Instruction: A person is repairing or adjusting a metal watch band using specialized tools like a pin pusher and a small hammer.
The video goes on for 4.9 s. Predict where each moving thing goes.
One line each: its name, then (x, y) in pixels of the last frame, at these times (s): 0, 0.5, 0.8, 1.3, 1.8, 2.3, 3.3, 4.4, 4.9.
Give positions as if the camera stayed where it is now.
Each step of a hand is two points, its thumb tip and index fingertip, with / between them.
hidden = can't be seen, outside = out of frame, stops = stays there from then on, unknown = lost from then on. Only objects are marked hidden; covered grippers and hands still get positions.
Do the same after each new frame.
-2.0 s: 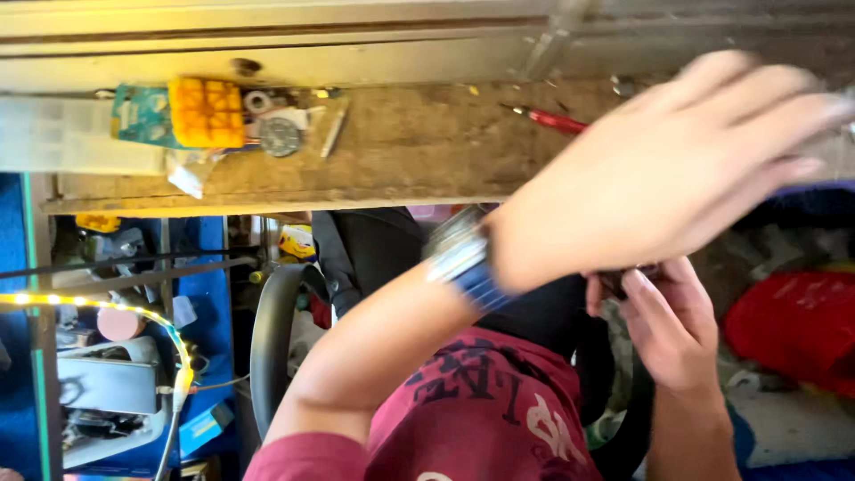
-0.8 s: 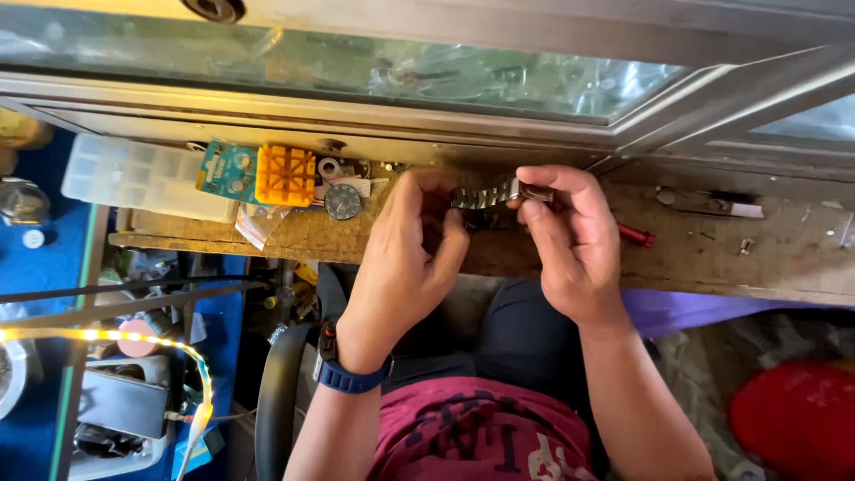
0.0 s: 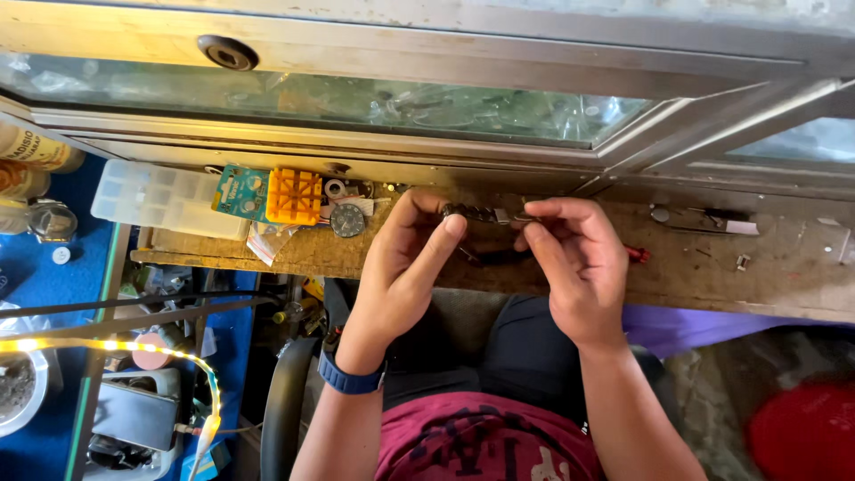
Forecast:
silver metal-band wristwatch: (484, 227) (495, 220) (492, 217) (488, 211) (456, 223) (435, 235) (448, 224) (450, 233) (463, 236)
left hand: (456, 222)/(452, 225) (471, 221)/(469, 224) (460, 223)/(472, 203) (449, 211)/(452, 180) (472, 242)/(499, 210) (436, 209)/(468, 192) (465, 215)/(493, 196) (461, 215)/(483, 229) (482, 219)/(490, 236)
right hand: (534, 229)/(535, 211) (547, 216)/(546, 207) (540, 214)/(541, 205) (531, 244)/(542, 224) (464, 277)/(464, 248) (628, 244)/(620, 240) (780, 259)/(774, 244) (706, 230)/(701, 226) (751, 229)/(742, 225)

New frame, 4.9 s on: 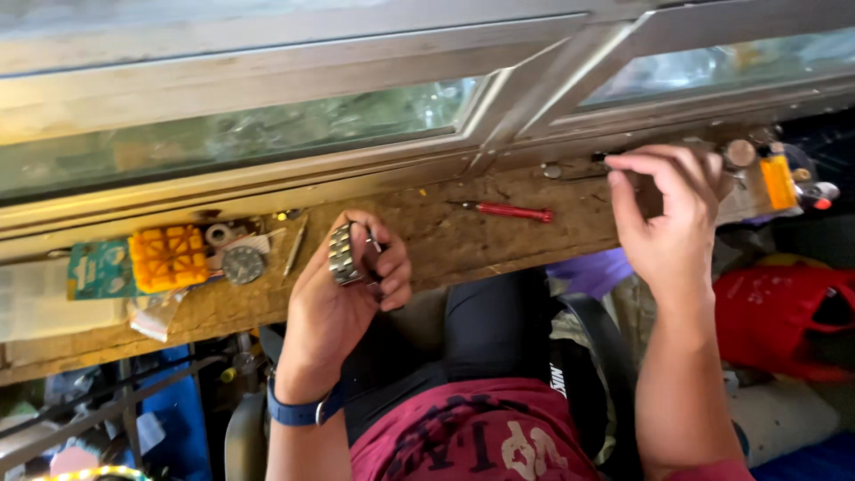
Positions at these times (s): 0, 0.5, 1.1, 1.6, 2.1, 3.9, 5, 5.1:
silver metal-band wristwatch: (349, 254) (358, 252) (355, 253) (345, 258) (337, 262) (354, 277) (391, 253) (397, 254)
left hand: (362, 232)/(378, 245) (370, 230)/(386, 249) (366, 232)/(386, 241) (354, 233)/(377, 241) (343, 235)/(366, 232) (346, 255)/(387, 256) (378, 240)/(386, 255) (385, 243)/(389, 252)
right hand: (619, 168)/(611, 167) (778, 186)/(776, 168) (717, 180)/(715, 169) (520, 227)/(524, 207) (569, 211)/(571, 200) (665, 206)/(684, 136) (429, 253)/(430, 247) (434, 253)/(431, 247)

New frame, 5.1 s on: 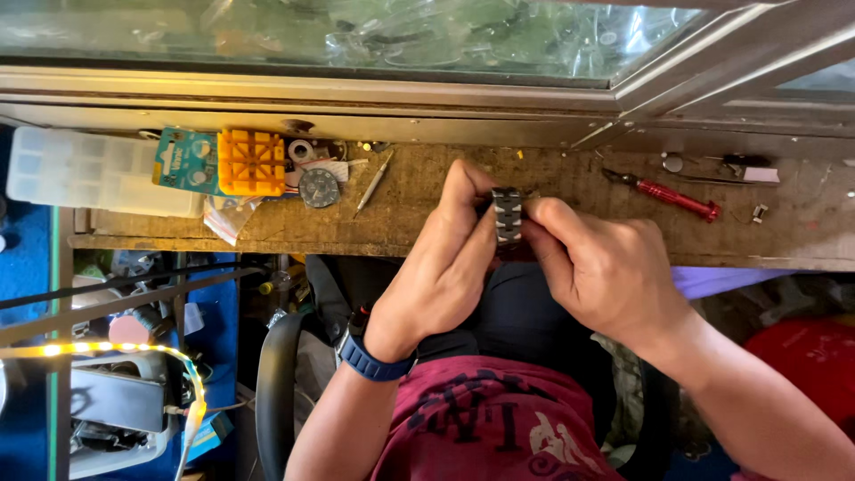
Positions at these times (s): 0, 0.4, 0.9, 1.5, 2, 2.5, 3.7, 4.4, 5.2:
silver metal-band wristwatch: (506, 218) (519, 225) (533, 230) (539, 232) (491, 200) (495, 201) (515, 214) (471, 189) (542, 268)
flat red-handled knife: hidden hidden hidden hidden (565, 216) (566, 216) (563, 196) (579, 201) (651, 255)
left hand: (498, 203)/(497, 213) (508, 214)/(497, 222) (524, 220)/(513, 222) (533, 224)/(520, 223) (500, 181)/(492, 198) (504, 183)/(499, 197) (509, 197)/(509, 214) (461, 164)/(491, 174) (525, 283)/(552, 236)
right hand: (533, 225)/(529, 218) (543, 227)/(542, 220) (559, 222)/(563, 219) (561, 229)/(565, 221) (540, 223)/(558, 225) (539, 209)/(559, 224) (548, 200)/(599, 227) (574, 207)/(577, 192) (590, 279)/(603, 250)

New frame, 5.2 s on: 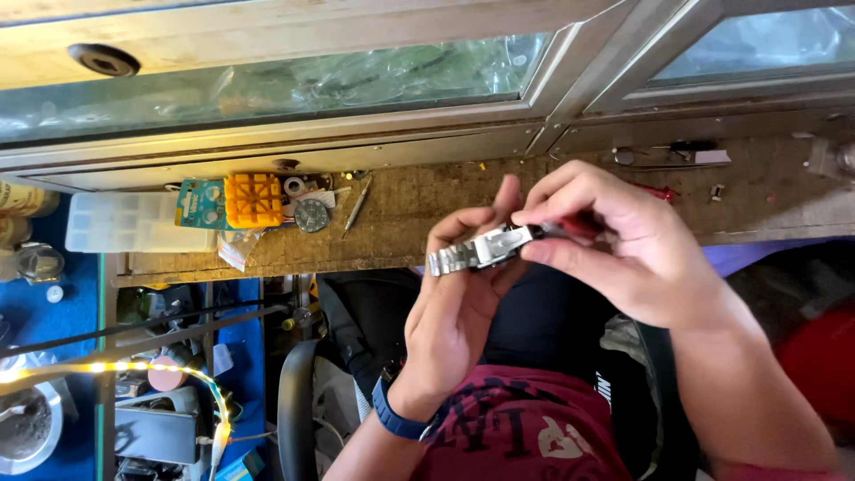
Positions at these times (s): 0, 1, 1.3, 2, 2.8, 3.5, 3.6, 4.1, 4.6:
silver metal-band wristwatch: (484, 250) (497, 320) (487, 290) (491, 306) (498, 279) (519, 282) (518, 278) (523, 277) (529, 273)
flat red-handled knife: (574, 227) (501, 285) (557, 231) (577, 314) hidden hidden hidden hidden hidden
left hand: (466, 262)/(488, 221) (521, 307)/(502, 328) (498, 295)/(538, 309) (480, 317)/(517, 310) (503, 302)/(483, 305) (523, 311)/(502, 300) (522, 304)/(499, 300) (524, 301)/(500, 298) (526, 298)/(506, 295)
right hand: (530, 256)/(533, 229) (506, 295)/(451, 298) (530, 246)/(478, 198) (570, 323)/(567, 302) (556, 308)/(550, 304) (555, 310)/(556, 301) (566, 305)/(559, 296) (553, 301)/(545, 301) (547, 301)/(526, 286)

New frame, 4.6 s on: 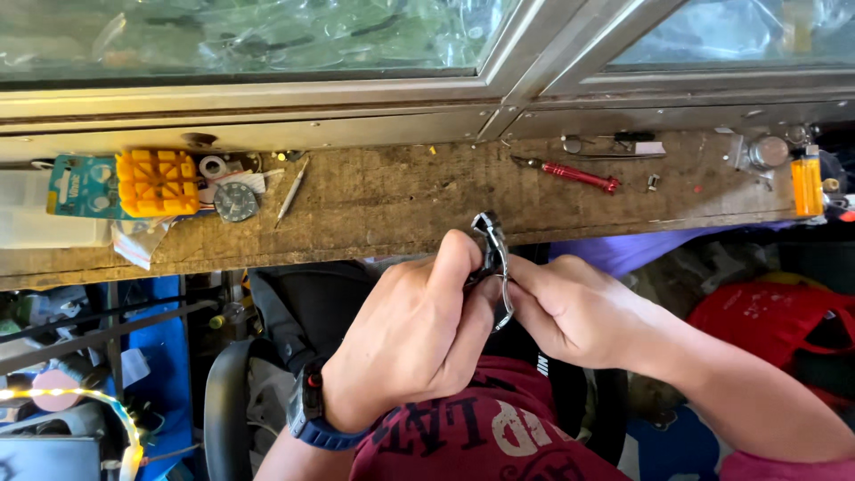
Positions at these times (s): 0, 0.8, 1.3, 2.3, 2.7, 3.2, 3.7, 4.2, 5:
silver metal-band wristwatch: (493, 265) (394, 240) (384, 211) (373, 201) (382, 198) (381, 196) (389, 200) (391, 203) (409, 200)
flat red-handled knife: hidden (527, 192) (512, 178) stops
left hand: (490, 292)/(469, 289) (388, 246)/(385, 258) (385, 215)/(372, 217) (372, 228)/(380, 225) (390, 206)/(396, 206) (372, 196)/(394, 191) (378, 207)/(400, 196) (374, 203)/(401, 206) (389, 209)/(415, 206)
right hand: (506, 292)/(484, 276) (525, 207)/(522, 189) (524, 197)/(521, 165) outside unknown

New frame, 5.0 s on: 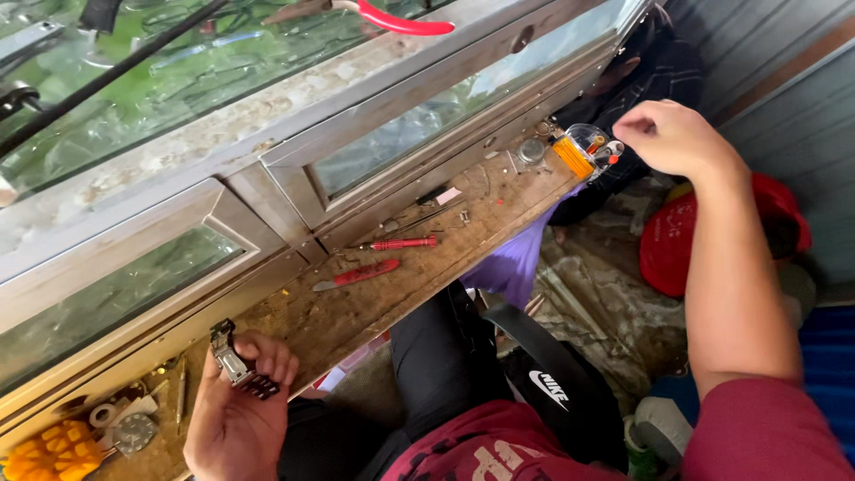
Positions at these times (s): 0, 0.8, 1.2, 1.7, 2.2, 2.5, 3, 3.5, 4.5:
silver metal-band wristwatch: (238, 362) (242, 376) (250, 407) (265, 439) (258, 453) (262, 451) (282, 435) (283, 430) (284, 419)
red and yellow screwdriver: hidden (602, 139) (549, 177) (379, 301) (341, 338) (307, 365) (294, 360) (277, 362) (269, 351)
left hand: (220, 380)/(249, 362) (236, 392)/(260, 364) (258, 397)/(280, 391) (263, 429)/(305, 410) (252, 443)/(292, 423) (252, 443)/(298, 415) (272, 426)/(310, 401) (266, 428)/(309, 394) (269, 414)/(316, 385)
right hand: (625, 129)/(619, 136) (608, 120)/(609, 113) unknown

